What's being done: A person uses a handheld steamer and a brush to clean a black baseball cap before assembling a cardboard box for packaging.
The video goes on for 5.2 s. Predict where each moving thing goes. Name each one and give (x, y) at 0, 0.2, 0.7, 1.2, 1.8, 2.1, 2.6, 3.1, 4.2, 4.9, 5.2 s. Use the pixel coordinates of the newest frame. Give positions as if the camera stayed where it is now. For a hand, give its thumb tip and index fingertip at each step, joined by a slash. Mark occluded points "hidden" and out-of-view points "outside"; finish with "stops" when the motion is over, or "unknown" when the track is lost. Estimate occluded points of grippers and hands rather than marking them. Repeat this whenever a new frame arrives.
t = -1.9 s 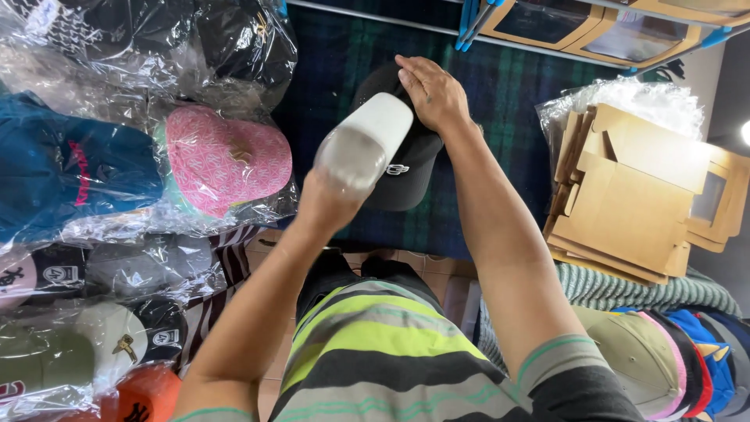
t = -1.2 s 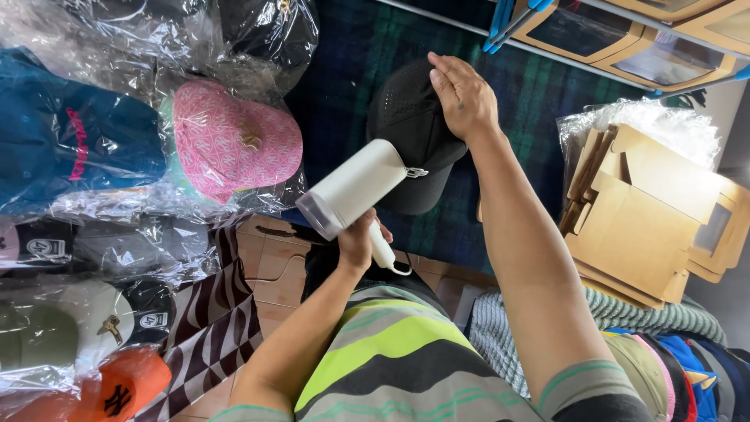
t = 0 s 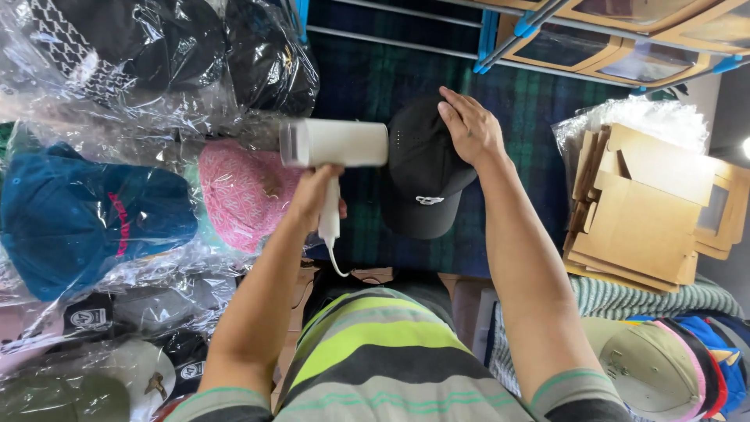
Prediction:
white handheld steamer: (334, 145) (338, 132) (464, 70) (460, 78) (348, 96) (336, 151) (433, 157) (535, 133) (538, 151) (523, 87) (545, 162)
left hand: (341, 166)/(335, 174) (352, 159)/(344, 172) (447, 102)/(410, 93) (443, 116)/(409, 99) (347, 119)/(335, 136) (338, 169)/(331, 181) (462, 205)/(450, 180) (433, 156)/(396, 119) (428, 160)/(388, 122) stops
right hand: (444, 103)/(443, 90) (456, 98)/(448, 92) (464, 104)/(456, 99) (466, 107)/(454, 102) (464, 97)/(454, 93) (485, 99)/(476, 92) (454, 224)/(458, 179) (543, 167)/(550, 152) (541, 177)/(531, 181) (537, 106)/(526, 117) (550, 186)/(546, 184)

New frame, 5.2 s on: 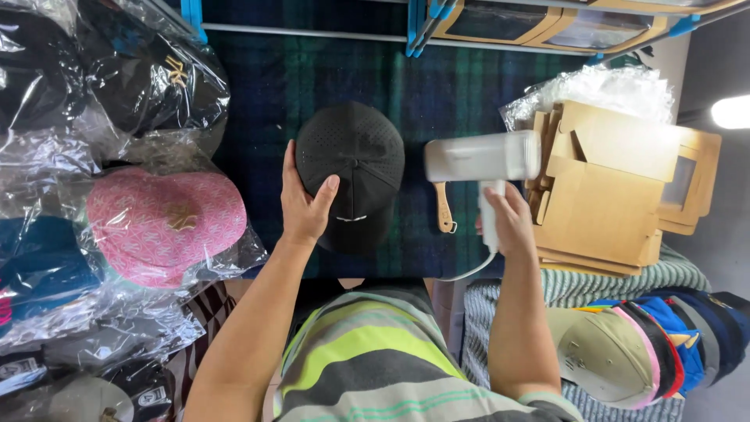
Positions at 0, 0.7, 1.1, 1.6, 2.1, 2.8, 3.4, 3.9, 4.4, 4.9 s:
white handheld steamer: (483, 159) (492, 153) (492, 154) (514, 188) (200, 179) (260, 166) (248, 160) (212, 173) (376, 113) (447, 75)
wooden brush: (442, 199) (442, 199) (442, 199) (442, 199) (442, 199) (441, 176) (406, 166) (380, 145) (429, 153) (447, 178)
left hand: (339, 179)/(291, 142) (343, 176)/(294, 141) (343, 177)/(295, 143) (354, 248)/(341, 220) (214, 248)/(188, 224) (251, 194)/(243, 185) (252, 191)/(238, 188) (259, 201)/(253, 202) (338, 159)/(322, 132) (420, 76)/(420, 75)
right hand: (488, 188)/(487, 182) (480, 188)/(500, 172) (477, 187)/(497, 173) (470, 223)/(509, 195) (319, 257)/(324, 235) (438, 193)/(449, 182) (423, 206)/(420, 180) (406, 174)/(400, 149) (437, 178)/(434, 166) (457, 206)/(454, 191)

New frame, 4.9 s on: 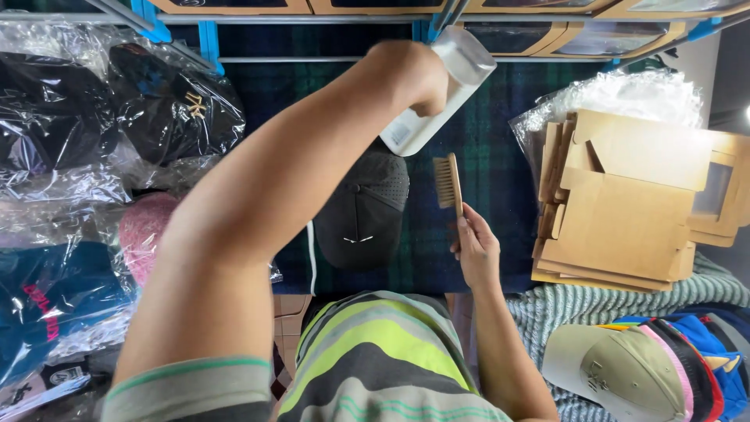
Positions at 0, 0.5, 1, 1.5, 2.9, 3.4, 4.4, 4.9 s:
white handheld steamer: (443, 96) (328, 72) (372, 118) (440, 140) (348, 109) (461, 107) (363, 143) (251, 130)
wooden brush: (452, 193) (413, 149) (435, 169) (474, 217) (426, 158) (439, 184) (442, 173) (350, 174)
left hand: (414, 99)/(418, 96) (302, 112)/(278, 83) (333, 161)/(321, 131) (386, 169)/(383, 156) (318, 161)/(292, 141) (418, 138)/(413, 139) (327, 192)/(314, 163) (249, 155)/(243, 160)
right hand: (463, 221)/(461, 205) (429, 164)/(427, 158) (446, 185)/(444, 180) (481, 235)/(478, 227) (445, 185)/(433, 169) (450, 202)/(446, 197) (460, 191)/(458, 174) (389, 185)/(381, 172)

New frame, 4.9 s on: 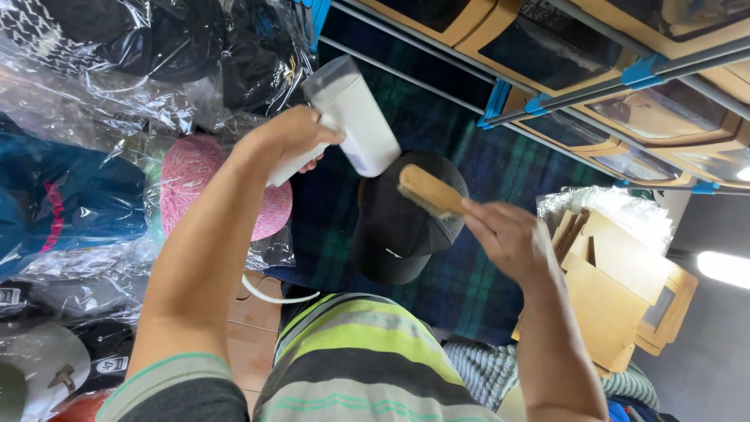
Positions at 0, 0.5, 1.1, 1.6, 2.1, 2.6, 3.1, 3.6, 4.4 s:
white handheld steamer: (349, 117) (372, 137) (531, 155) (453, 83) (445, 140) (372, 143) (318, 187) (295, 186) (331, 235)
wooden brush: (437, 195) (473, 149) (504, 210) (460, 186) (483, 167) (483, 165) (484, 165) (408, 213) (496, 173)
left hand: (342, 140)/(323, 140) (358, 179)/(339, 161) (481, 169)/(478, 169) (418, 112)/(410, 109) (408, 175)/(394, 157) (358, 188)/(340, 161) (315, 209)/(310, 212) (304, 213)/(294, 213) (335, 267)/(319, 286)
right hand: (465, 217)/(461, 203) (490, 170)/(490, 164) (515, 230)/(511, 224) (478, 211)/(468, 209) (487, 194)/(484, 189) (481, 196)/(489, 189) (483, 197)/(488, 188) (439, 234)/(429, 218) (502, 202)/(504, 193)

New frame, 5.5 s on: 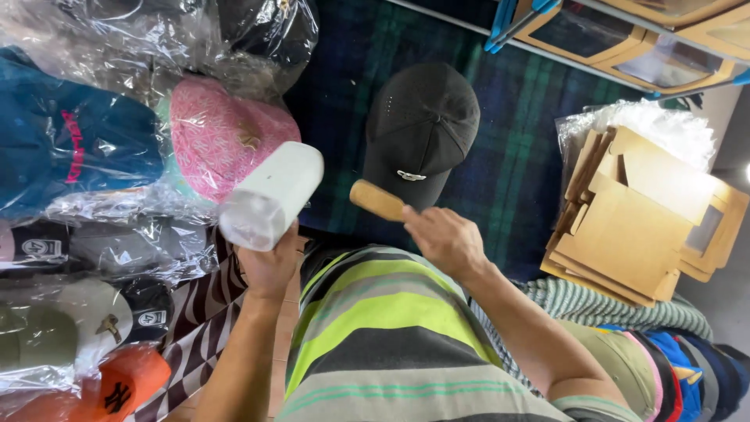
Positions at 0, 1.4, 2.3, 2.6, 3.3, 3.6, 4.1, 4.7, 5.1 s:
white handheld steamer: (272, 196) (374, 185) (302, 94) (300, 93) (306, 86) stops
wooden brush: (384, 204) (485, 189) (488, 178) (486, 162) (498, 147) stops
black baseball cap with white logo: (421, 136) (421, 136) (421, 136) (421, 136) (421, 136) (417, 143) (419, 144) (436, 59) (438, 58)
left hand: (288, 216)/(273, 211) (378, 211)/(369, 197) (307, 110)/(305, 121) (311, 118)/(285, 119) (347, 128)/(333, 115) (365, 120)/(363, 117) (370, 112)/(371, 109) (389, 20)/(388, 24) (389, 20)/(387, 28)
right hand: (408, 225)/(406, 214) (485, 213)/(490, 210) (481, 199)/(483, 201) (474, 179)/(485, 181) (472, 150)/(477, 137) (474, 142)/(455, 137) (475, 142)/(450, 132) (498, 54)/(472, 50) (497, 47)/(473, 45)

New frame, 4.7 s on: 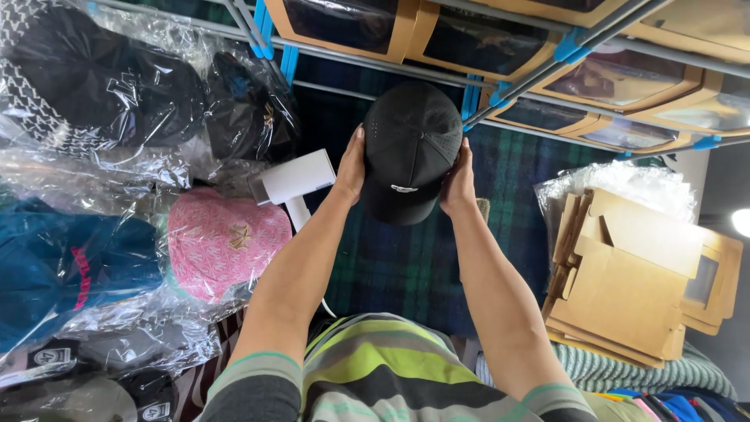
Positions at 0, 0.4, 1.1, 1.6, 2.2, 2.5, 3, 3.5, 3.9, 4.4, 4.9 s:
brown cardboard box with clear window: (639, 270) (639, 270) (639, 270) (639, 270) (639, 270) (718, 285) outside (475, 335) (468, 371) (487, 312) (473, 293)
left hand: (362, 125)/(364, 121) (363, 124)/(364, 123) (350, 308)/(335, 318) (480, 328)/(464, 330) (580, 312)/(587, 286) (570, 306)/(576, 279) (640, 306)/(620, 245) (414, 301)/(419, 248) (368, 307)/(379, 262) (376, 290)/(395, 265) (377, 287)/(393, 259)
right hand: (468, 139)/(444, 134) (466, 134)/(446, 129) (439, 324)/(438, 324) (550, 333)/(540, 343) (669, 299)/(685, 300) (671, 265)/(692, 263) (646, 352)/(647, 340) (449, 373)/(445, 360) (499, 358)/(537, 323) (497, 314)/(568, 270) (448, 343)/(528, 284)

